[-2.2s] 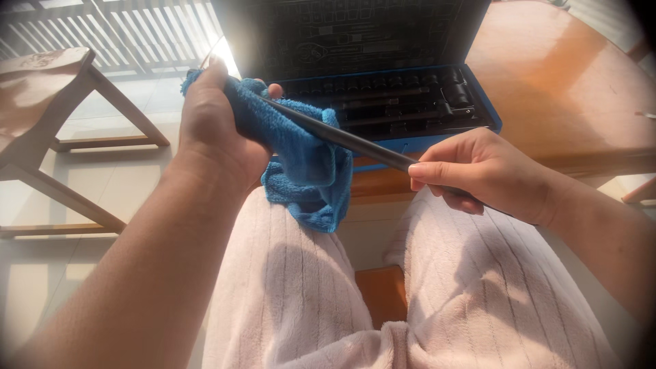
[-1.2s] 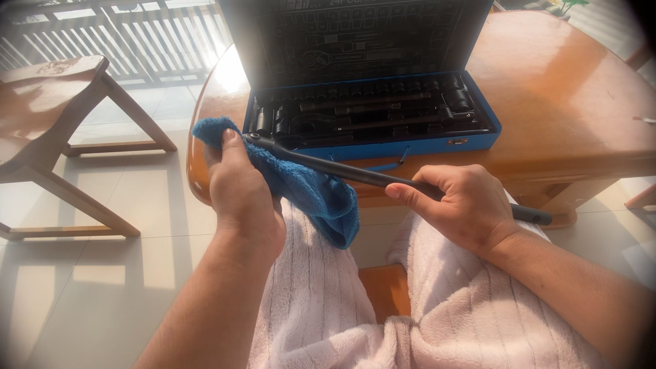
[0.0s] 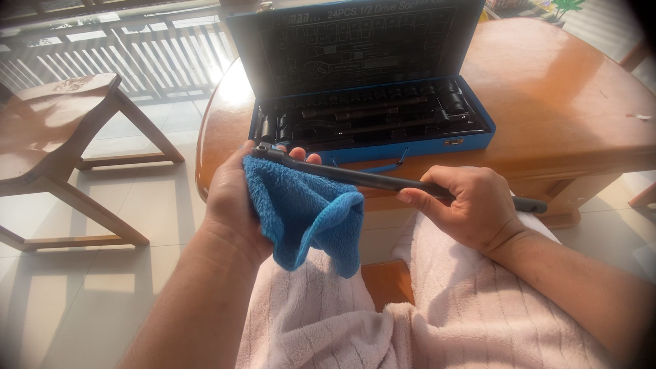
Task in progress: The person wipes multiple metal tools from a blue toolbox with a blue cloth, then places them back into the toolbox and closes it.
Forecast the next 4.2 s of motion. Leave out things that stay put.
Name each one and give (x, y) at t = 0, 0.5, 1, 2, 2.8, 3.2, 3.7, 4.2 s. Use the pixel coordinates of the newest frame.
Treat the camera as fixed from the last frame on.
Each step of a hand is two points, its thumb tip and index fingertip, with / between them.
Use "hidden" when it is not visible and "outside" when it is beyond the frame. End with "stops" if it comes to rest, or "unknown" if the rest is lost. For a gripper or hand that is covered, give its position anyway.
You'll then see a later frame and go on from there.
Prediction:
blue microfiber cloth: (299, 207) (330, 175) (313, 177) (334, 199) (347, 203) (335, 181) (371, 141) (403, 217)
long black metal breaker bar: (395, 183) (398, 186) (389, 177) (436, 206) (430, 196) (425, 192) (431, 143) (441, 136)
left hand: (235, 147)/(282, 150) (327, 162)/(298, 130) (248, 112)/(266, 126) (316, 150)/(316, 165) (321, 157)/(331, 171) (290, 126)/(322, 144) (346, 88)/(305, 89) (425, 134)/(411, 102)
right hand: (400, 199)/(422, 200) (393, 200)/(421, 199) (412, 178)/(441, 224) (429, 198)/(430, 217) (433, 190)/(422, 218) (418, 181)/(409, 211) (430, 107)/(422, 130) (426, 139)/(414, 138)

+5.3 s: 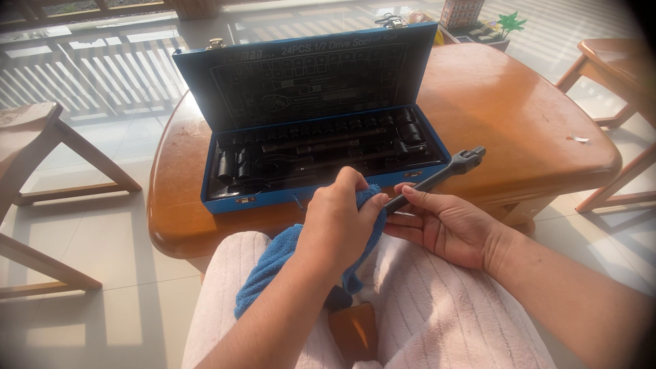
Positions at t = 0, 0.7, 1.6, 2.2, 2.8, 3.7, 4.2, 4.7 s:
blue microfiber cloth: (279, 261) (312, 274) (336, 269) (324, 283) (136, 144) (292, 268) (253, 277) (283, 243)
long black metal breaker bar: (395, 203) (381, 218) (382, 217) (377, 221) (382, 204) (369, 214) (357, 201) (351, 197)
left hand: (387, 200)/(367, 193) (327, 214)/(328, 215) (356, 215)/(353, 229) (351, 230)/(340, 238) (33, 22)/(83, 34) (341, 239)/(329, 227) (336, 223)/(351, 238) (231, 178)/(263, 186)
right hand: (408, 187)/(396, 194) (408, 191)/(398, 201) (405, 192)/(395, 201) (402, 195)/(395, 204) (429, 181)/(418, 187) (426, 174)/(415, 181) (348, 200)/(324, 214) (341, 181)/(329, 202)

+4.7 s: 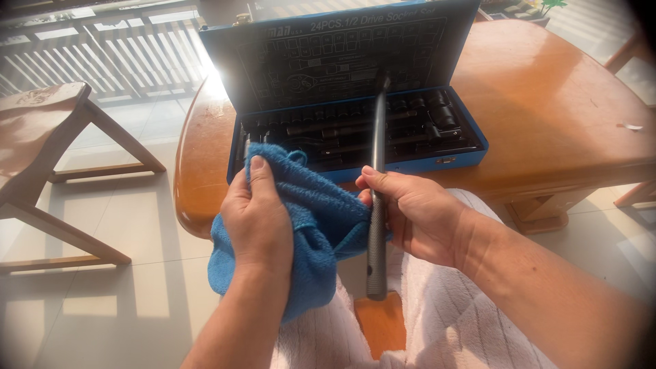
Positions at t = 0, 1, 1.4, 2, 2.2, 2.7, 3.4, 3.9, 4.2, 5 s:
blue microfiber cloth: (305, 228) (258, 246) (262, 240) (276, 183) (280, 178) (296, 185) (353, 203) (322, 190) (316, 200) (339, 193)
long black metal breaker bar: (377, 182) (365, 215) (380, 216) (411, 220) (416, 221) (417, 224) (423, 209) (415, 228) (424, 231) (418, 226)
left hand: (254, 160)/(286, 169) (317, 134)/(296, 102) (316, 144)/(274, 143) (246, 91)/(258, 110) (240, 96)/(259, 113) (269, 105)/(294, 124) (331, 144)/(359, 159) (308, 107)/(297, 113) (306, 119)/(296, 134) (307, 131)/(335, 142)
right hand: (368, 165)/(354, 187) (372, 204)/(393, 235) (380, 212)/(407, 238) (429, 215)/(380, 234) (435, 217)/(380, 236) (445, 231)/(387, 246) (450, 217)/(390, 225) (435, 232)/(383, 236) (444, 234)/(387, 242) (439, 244)/(393, 236)

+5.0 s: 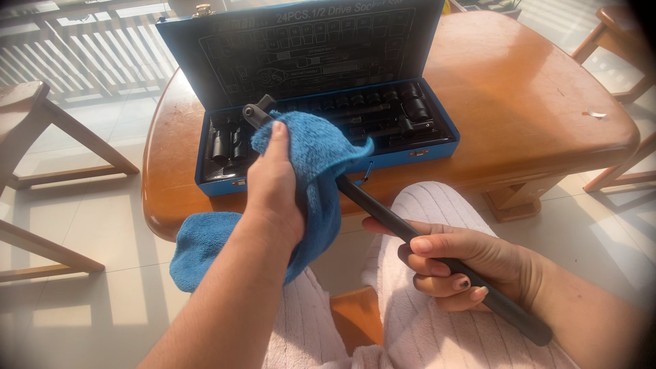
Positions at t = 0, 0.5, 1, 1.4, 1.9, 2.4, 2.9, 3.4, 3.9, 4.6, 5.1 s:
blue microfiber cloth: (313, 190) (242, 164) (287, 171) (285, 175) (282, 190) (290, 212) (269, 204) (286, 205) (274, 195) (289, 186) (279, 175)
long black metal breaker bar: (390, 220) (397, 209) (390, 214) (388, 217) (381, 224) (382, 223) (377, 222) (382, 232) (378, 228) (388, 224) (383, 209)
left hand: (275, 127)/(307, 138) (182, 132)/(216, 131) (255, 80)/(258, 86) (228, 91)/(272, 103) (226, 99)/(261, 119) (248, 121)/(258, 128) (197, 133)/(205, 145) (277, 130)/(248, 130) (224, 120)/(257, 128) (236, 107)/(265, 117) (211, 143)/(247, 121)
right hand: (410, 238)/(367, 231) (425, 215)/(378, 220) (417, 229)/(375, 227) (414, 229)/(374, 231) (402, 232)/(367, 235) (403, 230)/(367, 237) (399, 233)/(368, 234) (396, 241)/(367, 240) (398, 239)/(368, 240) (412, 217)/(377, 237) (404, 208)/(409, 250)

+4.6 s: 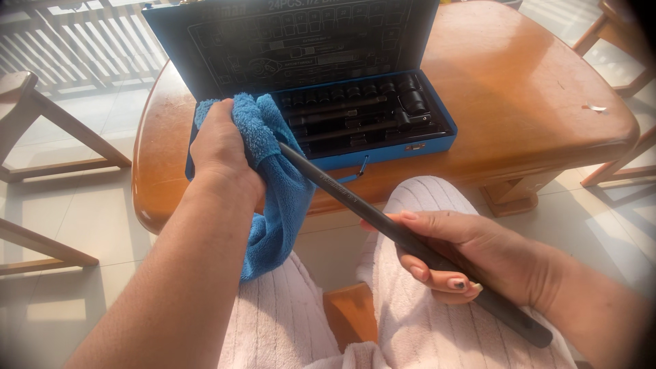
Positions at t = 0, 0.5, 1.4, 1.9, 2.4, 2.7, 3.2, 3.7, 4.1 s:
blue microfiber cloth: (279, 182) (269, 171) (270, 190) (273, 188) (272, 199) (284, 198) (320, 197) (335, 189) (307, 178)
long black metal breaker bar: (379, 220) (374, 205) (371, 212) (375, 214) (372, 218) (374, 213) (378, 203) (343, 177) (272, 138)
left hand: (222, 101)/(253, 111) (197, 138)/(234, 116) (227, 113)/(238, 128) (211, 111)/(249, 134) (212, 125)/(259, 141) (259, 127)/(264, 139) (291, 141)/(325, 161) (272, 109)/(319, 139) (233, 99)/(277, 128)
right hand: (403, 213)/(368, 234) (395, 204)/(401, 247) (390, 224)/(402, 252) (391, 229)/(395, 238) (383, 226)/(398, 253) (387, 220)/(402, 252) (394, 201)/(402, 241) (375, 176)/(380, 219) (384, 187)/(384, 237)

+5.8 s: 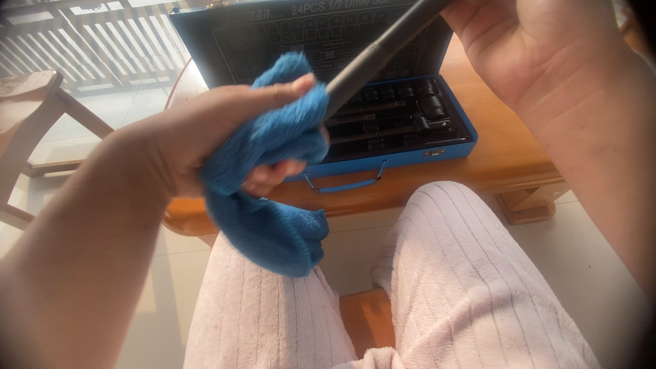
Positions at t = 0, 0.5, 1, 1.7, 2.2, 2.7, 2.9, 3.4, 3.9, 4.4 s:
blue microfiber cloth: (261, 169) (243, 265) (249, 256) (253, 260) (253, 260) (260, 133) (292, 138) (390, 109) (326, 125) (185, 127)
long black metal breaker bar: (374, 56) (394, 51) (374, 135) (365, 146) (355, 150) stops
left hand: (299, 98)/(293, 151) (277, 208)/(252, 207) (246, 181)/(234, 187) (261, 164)/(262, 150) (258, 158)/(249, 157) (250, 110)/(222, 89) (286, 120)/(241, 100) (400, 107)/(418, 88) (317, 136)/(341, 112) (192, 139)/(191, 127)

